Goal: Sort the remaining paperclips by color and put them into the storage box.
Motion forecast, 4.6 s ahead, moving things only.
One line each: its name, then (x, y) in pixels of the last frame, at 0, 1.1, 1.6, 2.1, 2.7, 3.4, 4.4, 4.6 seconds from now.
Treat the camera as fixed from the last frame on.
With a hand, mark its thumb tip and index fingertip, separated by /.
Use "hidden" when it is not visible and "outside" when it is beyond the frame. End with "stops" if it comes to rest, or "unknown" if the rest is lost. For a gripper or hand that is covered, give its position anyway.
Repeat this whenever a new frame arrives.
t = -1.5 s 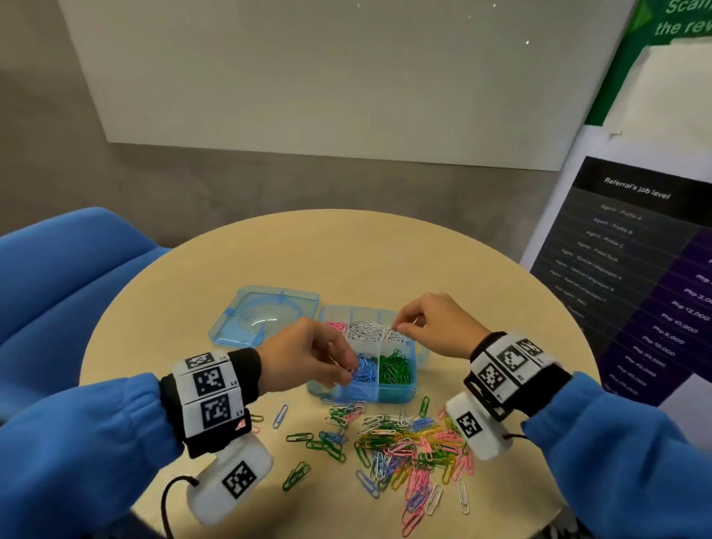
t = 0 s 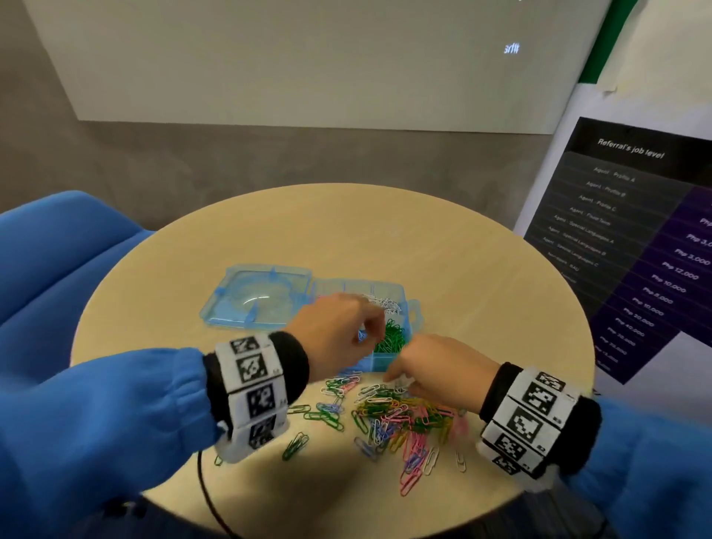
bunch of yellow and green paperclips: hidden hidden hidden hidden (343, 446) (342, 370) (320, 335) (316, 334)
bunch of mixed paperclips: hidden hidden hidden hidden (408, 438) (388, 373) (366, 293) (330, 302)
white paperclip: (378, 333) (361, 283) hidden hidden hidden hidden hidden hidden
left hand: (374, 335)/(380, 339) (360, 280)/(365, 271) (359, 417)/(374, 416) (337, 411)/(343, 402) (344, 457)/(337, 442) (346, 381)/(339, 382) (320, 341)/(313, 344) (313, 335)/(307, 337)
right hand: (403, 376)/(378, 375) (380, 289)/(378, 286) (396, 400)/(387, 386) (400, 395)/(397, 395) (416, 456)/(395, 442) (393, 383)/(395, 382) (361, 296)/(373, 289) (323, 296)/(336, 294)

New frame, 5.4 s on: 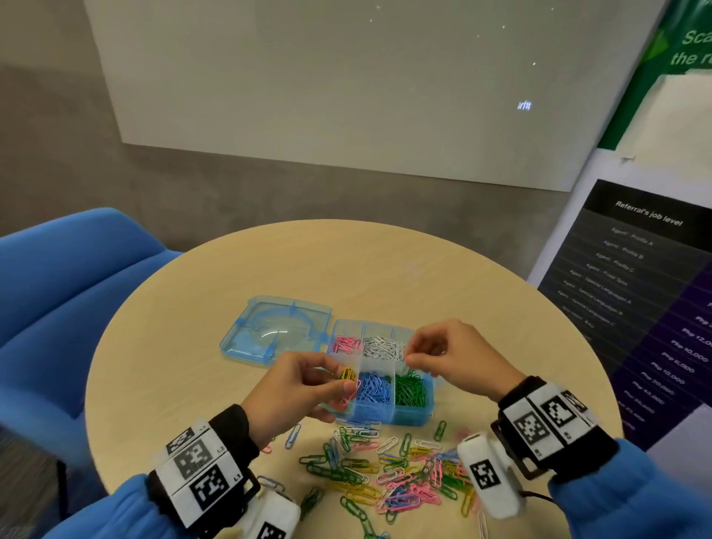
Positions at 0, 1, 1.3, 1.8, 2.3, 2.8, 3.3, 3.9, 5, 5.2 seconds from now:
bunch of yellow and green paperclips: (347, 378) (334, 355) (339, 352) (338, 355) hidden hidden hidden hidden hidden hidden
bunch of mixed paperclips: (407, 362) (350, 324) hidden hidden hidden hidden hidden hidden hidden hidden
left hand: (354, 386)/(348, 384) (335, 364)/(338, 363) (338, 359)/(347, 358) (336, 364)/(341, 364) (333, 354)/(347, 347) (355, 491)/(361, 461) (368, 488)/(371, 477) (369, 420)/(365, 420) (351, 490)/(340, 469) (335, 502)/(337, 493)
right hand: (404, 358)/(404, 361) (351, 320)/(347, 322) (345, 346)/(344, 344) (404, 343)/(402, 345) (426, 402)/(424, 399) (473, 453)/(465, 446) (490, 462)/(480, 459) (495, 463)/(486, 463) (484, 482)/(478, 479) (477, 492)/(467, 481)

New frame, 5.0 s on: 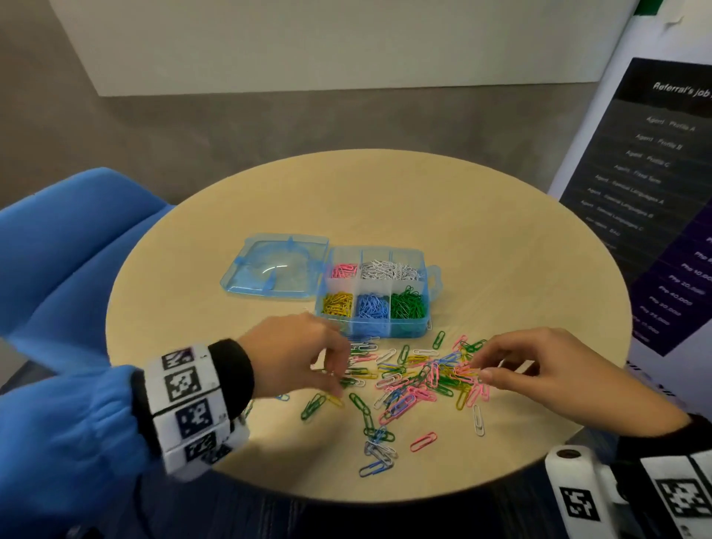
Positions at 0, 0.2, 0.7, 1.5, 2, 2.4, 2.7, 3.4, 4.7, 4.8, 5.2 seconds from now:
bunch of pink paperclips: hidden hidden hidden hidden hidden hidden hidden hidden (420, 350) (413, 328) (348, 261)
bunch of blue and pink paperclips: hidden hidden hidden hidden hidden hidden hidden hidden (377, 356) (375, 338) (334, 263)
left hand: (348, 393)/(338, 377) (336, 405)/(338, 398) (349, 378)/(350, 382) (379, 290)/(383, 286) (406, 294)/(408, 285) (407, 312)/(404, 307) (376, 276)/(373, 278) (341, 253)/(334, 252) (373, 356)/(373, 353) (362, 343)/(360, 341) (330, 266)/(326, 267)
right hand: (476, 377)/(469, 375) (471, 387)/(461, 379) (459, 364)/(460, 362) (416, 314)/(412, 311) (400, 273)/(392, 280) (394, 289)/(387, 312) (415, 332)/(410, 332) (394, 279)/(394, 276) (421, 355)/(422, 355) (418, 335)/(419, 336) (357, 259)/(357, 261)

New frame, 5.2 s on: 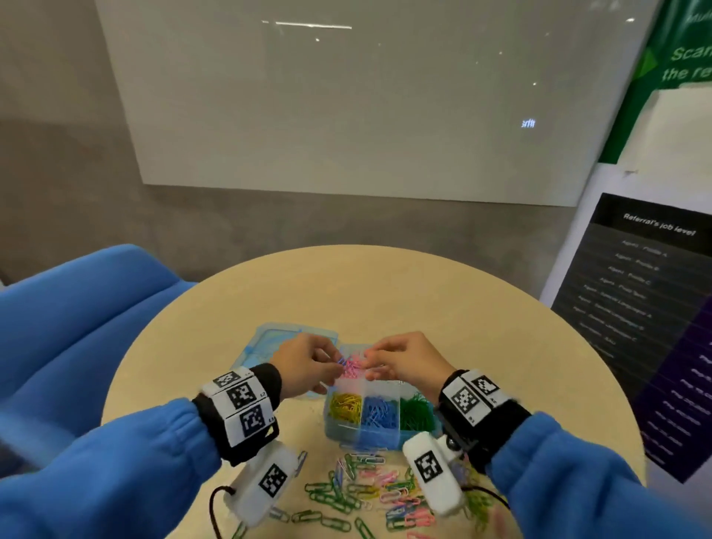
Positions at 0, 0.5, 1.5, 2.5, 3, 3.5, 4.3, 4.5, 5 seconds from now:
left hand: (341, 367)/(337, 368) (373, 378)/(361, 384) (387, 470)/(390, 463) (383, 462)/(384, 460) (357, 350)/(349, 359) (372, 487)/(369, 477) (415, 501)/(411, 490) (412, 496)/(408, 492) (388, 479)/(385, 480)
right hand: (367, 361)/(368, 364) (429, 402)/(425, 415) (458, 501)/(457, 501) (439, 475)/(441, 482) (374, 362)/(372, 364) outside/(421, 511) (431, 505)/(437, 504) (440, 502)/(439, 499) (418, 496)/(424, 488)

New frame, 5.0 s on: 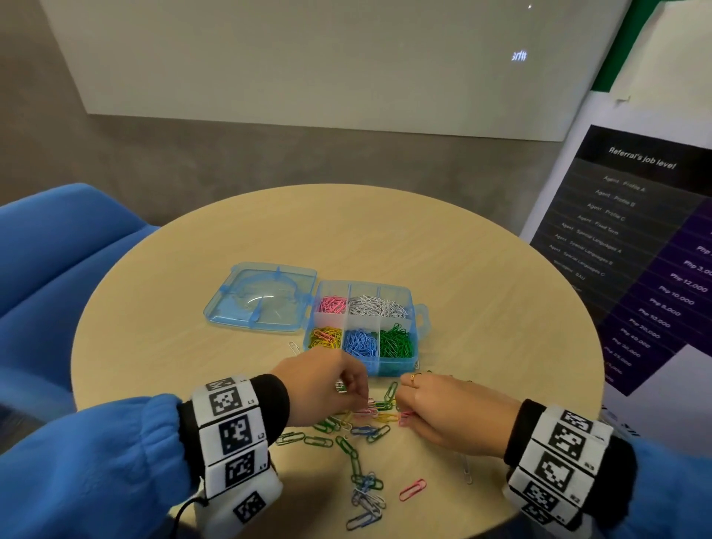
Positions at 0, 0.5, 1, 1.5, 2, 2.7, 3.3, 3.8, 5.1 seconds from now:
pink paperclip: (413, 489) (413, 489) (413, 489) (414, 481) (461, 452) (398, 305) hidden hidden hidden
left hand: (369, 400)/(366, 402) (396, 410)/(392, 409) (425, 416)/(414, 400) (414, 419)/(406, 410) (429, 421)/(425, 406) (427, 412)/(410, 407) (377, 387)/(372, 390) (334, 315)/(328, 312) (331, 285)/(325, 285)
right hand: (397, 414)/(403, 407) (415, 393)/(426, 398) (432, 465)/(430, 460) (402, 485)/(412, 465) (446, 459)/(464, 458) (398, 308)/(407, 304) (347, 270)/(346, 268) (432, 325)/(415, 324) (447, 383)/(448, 378)

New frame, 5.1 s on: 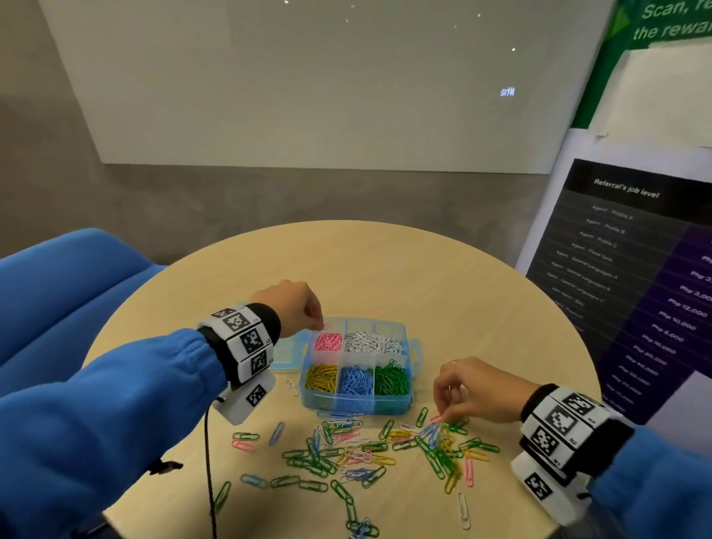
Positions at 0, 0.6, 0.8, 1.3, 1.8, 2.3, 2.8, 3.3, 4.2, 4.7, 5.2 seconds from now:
pink paperclip: (469, 471) (469, 471) (469, 471) (469, 471) (469, 471) (469, 471) hidden hidden (477, 474) (487, 478) (386, 335)
pink paperclip: (243, 446) (243, 446) (246, 443) (287, 382) hidden hidden hidden hidden hidden hidden hidden
pink paperclip: (437, 419) (346, 305) hidden hidden hidden hidden hidden hidden hidden hidden hidden
left hand: (326, 323)/(320, 323) (254, 444)/(242, 426) (262, 443)/(249, 434) (293, 370)/(291, 379) (333, 400)/(331, 401) (354, 451)/(353, 444) (323, 442)/(329, 428) (310, 427)/(315, 426) (388, 427)/(392, 430) (391, 431)/(394, 436) (373, 425)/(376, 427)
right hand: (442, 420)/(443, 415) (354, 312)/(350, 307) (353, 336)/(347, 335) (355, 418)/(356, 425) (370, 420)/(384, 427) (390, 449)/(406, 440) (353, 454)/(358, 447) (340, 349)/(344, 351) (473, 478)/(472, 481) (487, 480)/(486, 473) (383, 336)/(386, 335)

